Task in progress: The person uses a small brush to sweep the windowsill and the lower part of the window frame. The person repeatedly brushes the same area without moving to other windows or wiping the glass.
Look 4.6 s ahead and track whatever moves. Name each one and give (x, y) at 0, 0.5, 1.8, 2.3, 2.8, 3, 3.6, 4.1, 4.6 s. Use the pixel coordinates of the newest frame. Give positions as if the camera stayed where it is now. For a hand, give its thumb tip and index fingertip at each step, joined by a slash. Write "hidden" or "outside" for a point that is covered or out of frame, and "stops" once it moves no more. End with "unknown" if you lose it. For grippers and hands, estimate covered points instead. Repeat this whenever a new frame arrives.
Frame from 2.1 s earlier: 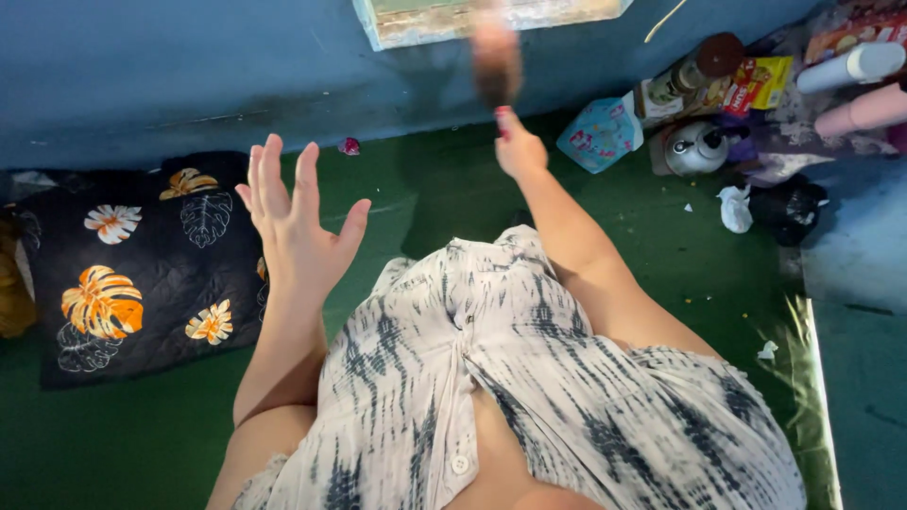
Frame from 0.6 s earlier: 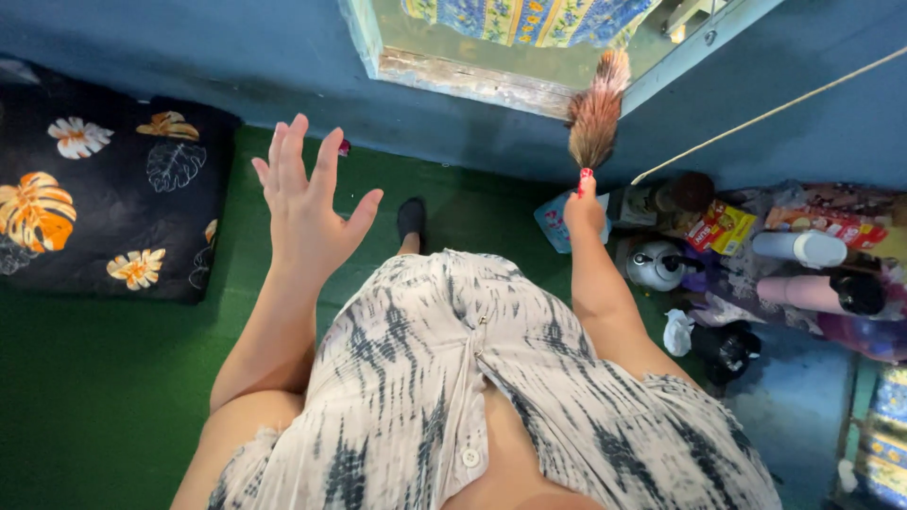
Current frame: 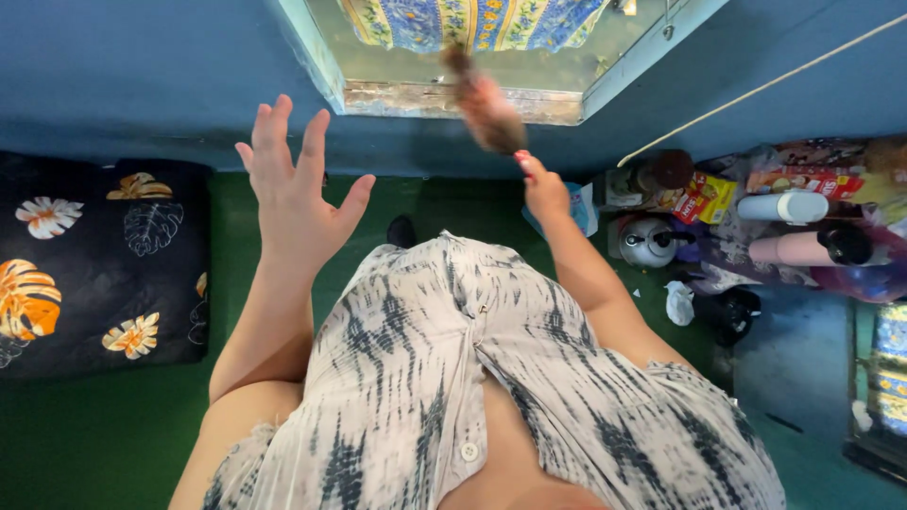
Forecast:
feather duster with red handle: (492, 116) (546, 105) (461, 72) (542, 54) (582, 81) (602, 67) (451, 95) (505, 84) outside
left hand: (376, 175)/(326, 112) (371, 167)/(326, 108) (355, 170)/(303, 113) (408, 134)/(362, 69) (420, 150)/(378, 87) (403, 160)/(356, 101) (349, 179)/(298, 125) (221, 174)/(148, 117) (108, 194)/(30, 134)
right hand: (528, 180)/(525, 158) (531, 172)/(539, 157) (496, 163)/(493, 135) (551, 137)/(558, 116) (584, 151)/(594, 133) (582, 153)/(592, 132) (479, 165)/(479, 147) (487, 158)/(496, 141) (272, 75)/(283, 61)

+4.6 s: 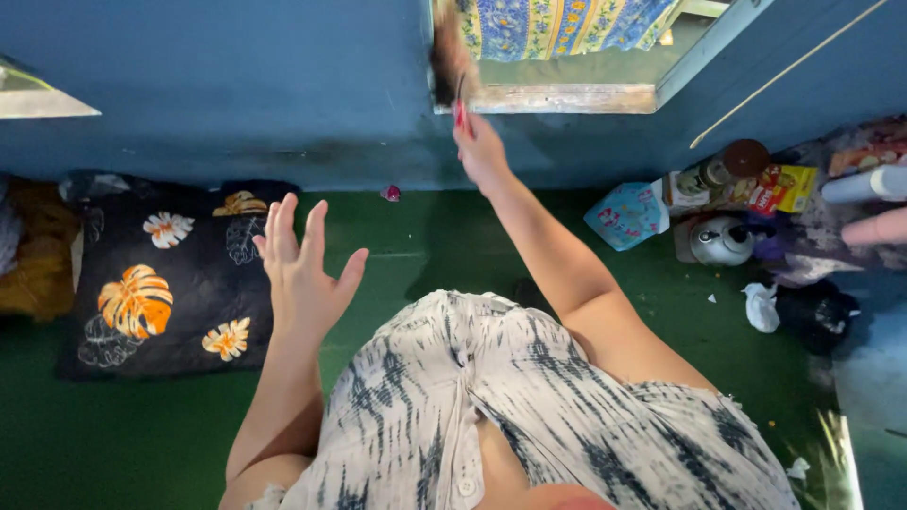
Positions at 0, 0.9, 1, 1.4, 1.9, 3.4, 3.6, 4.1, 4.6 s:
feather duster with red handle: (452, 64) outside outside outside outside outside outside outside hidden
left hand: (366, 250)/(324, 204) (335, 209)/(292, 159) (342, 195)/(297, 144) (370, 170)/(316, 121) (377, 163)/(322, 118) (340, 167)/(294, 112) (350, 163)/(303, 109) (359, 147)/(306, 94) (363, 141)/(308, 92)
right hand: (453, 133)/(458, 119) outside outside outside outside outside outside outside outside

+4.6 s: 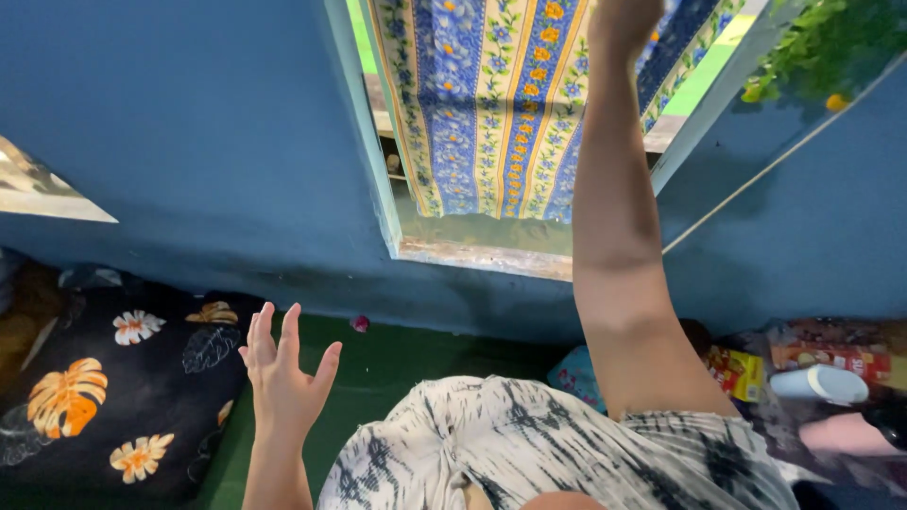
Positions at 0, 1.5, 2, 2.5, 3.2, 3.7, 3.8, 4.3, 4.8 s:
feather duster with red handle: hidden (589, 265) (592, 275) (444, 291) (472, 296) (548, 335) (532, 339) (577, 352) (544, 286)
left hand: (336, 349)/(297, 309) (322, 406)/(293, 360) (353, 412)/(325, 368) (332, 470)/(281, 443) (324, 502)/(276, 471) (311, 496)/(288, 444) (312, 493)/(298, 442) (358, 488)/(353, 432) (362, 500)/(316, 470)
right hand: outside (587, 320)/(593, 307) (601, 326)/(604, 308) (473, 346)/(470, 322) (512, 341)/(505, 322) (567, 398)/(564, 373) (554, 405)/(550, 378) (581, 426)/(593, 401) (530, 344)/(541, 323)

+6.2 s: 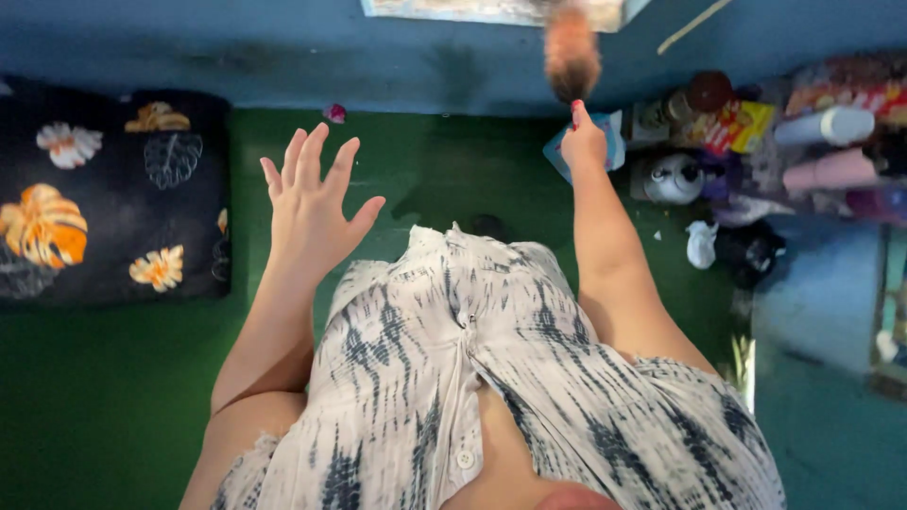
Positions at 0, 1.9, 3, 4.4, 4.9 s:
feather duster with red handle: (571, 60) outside (585, 55) (546, 37) (509, 17)
left hand: (382, 196)/(356, 141) (426, 195)/(369, 165) (422, 180)/(397, 120) unknown
right hand: (571, 130)/(576, 104) (539, 24)/(540, 11) (564, 122)/(571, 99) (568, 78)/(565, 52) (553, 72)/(546, 43)

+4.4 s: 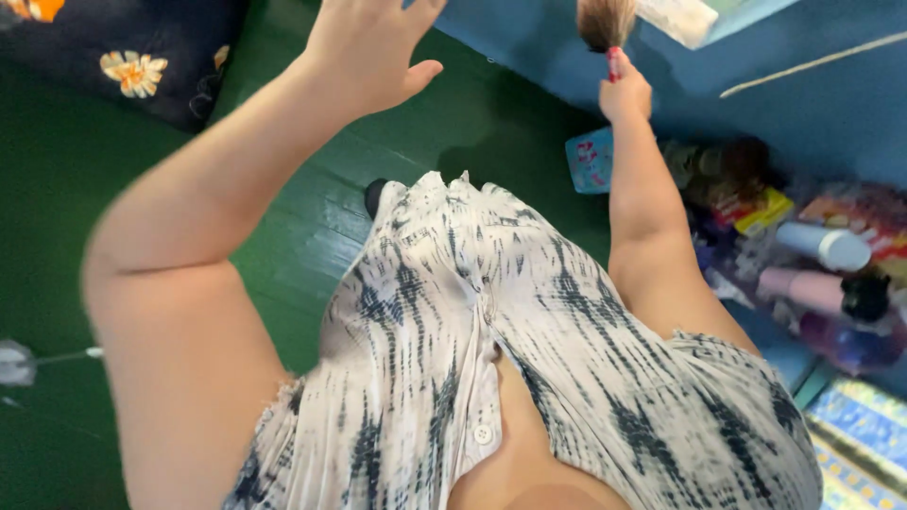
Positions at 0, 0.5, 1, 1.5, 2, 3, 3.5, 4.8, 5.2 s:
feather duster with red handle: (607, 23) outside outside outside (600, 38) outside (673, 35) (653, 70) (691, 67)
right hand: (610, 81)/(620, 50) (596, 66)/(602, 30) (566, 75)/(571, 41) (492, 77)/(495, 44) (561, 128)/(575, 97) (545, 47)/(558, 13) (625, 99)/(643, 75) (587, 125)/(606, 101) (627, 109)/(639, 88)

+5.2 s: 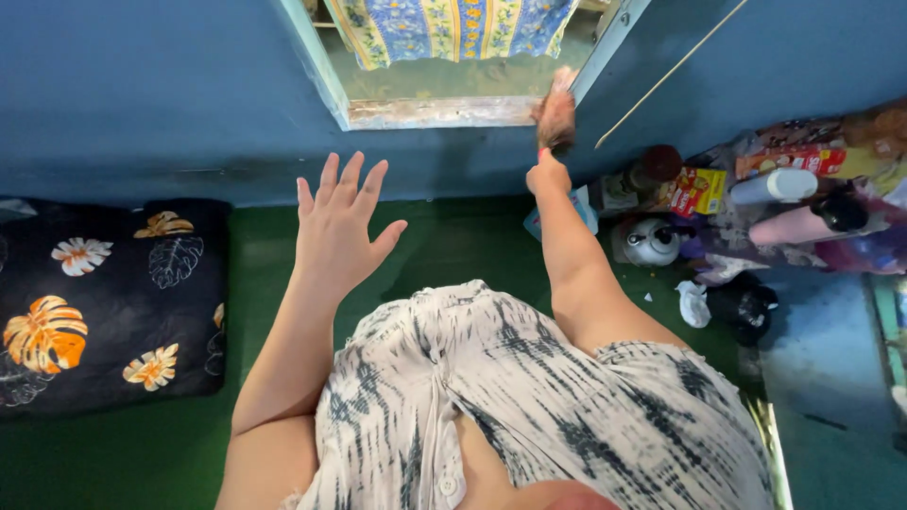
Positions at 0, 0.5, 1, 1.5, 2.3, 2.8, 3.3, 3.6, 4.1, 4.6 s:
feather duster with red handle: (556, 119) (478, 119) (423, 96) (337, 106) (289, 70) (294, 53) (320, 58) (336, 76) (364, 111) (523, 147)
left hand: (401, 225)/(384, 165) (449, 220)/(423, 167) (428, 246)/(398, 195) (345, 252)/(315, 195) (303, 260)/(289, 200) (336, 253)/(312, 192) (350, 253)/(315, 199) (365, 257)/(326, 209) (390, 258)/(358, 208) (380, 246)/(364, 190)
right hand: (532, 168)/(533, 150) (505, 157)/(500, 145) (454, 138)/(452, 127) (362, 157)/(359, 141) (316, 159)/(329, 117) (324, 143)/(334, 99) (360, 146)/(365, 106) (371, 166)/(376, 135) (401, 182)/(403, 153) (509, 205)/(511, 185)

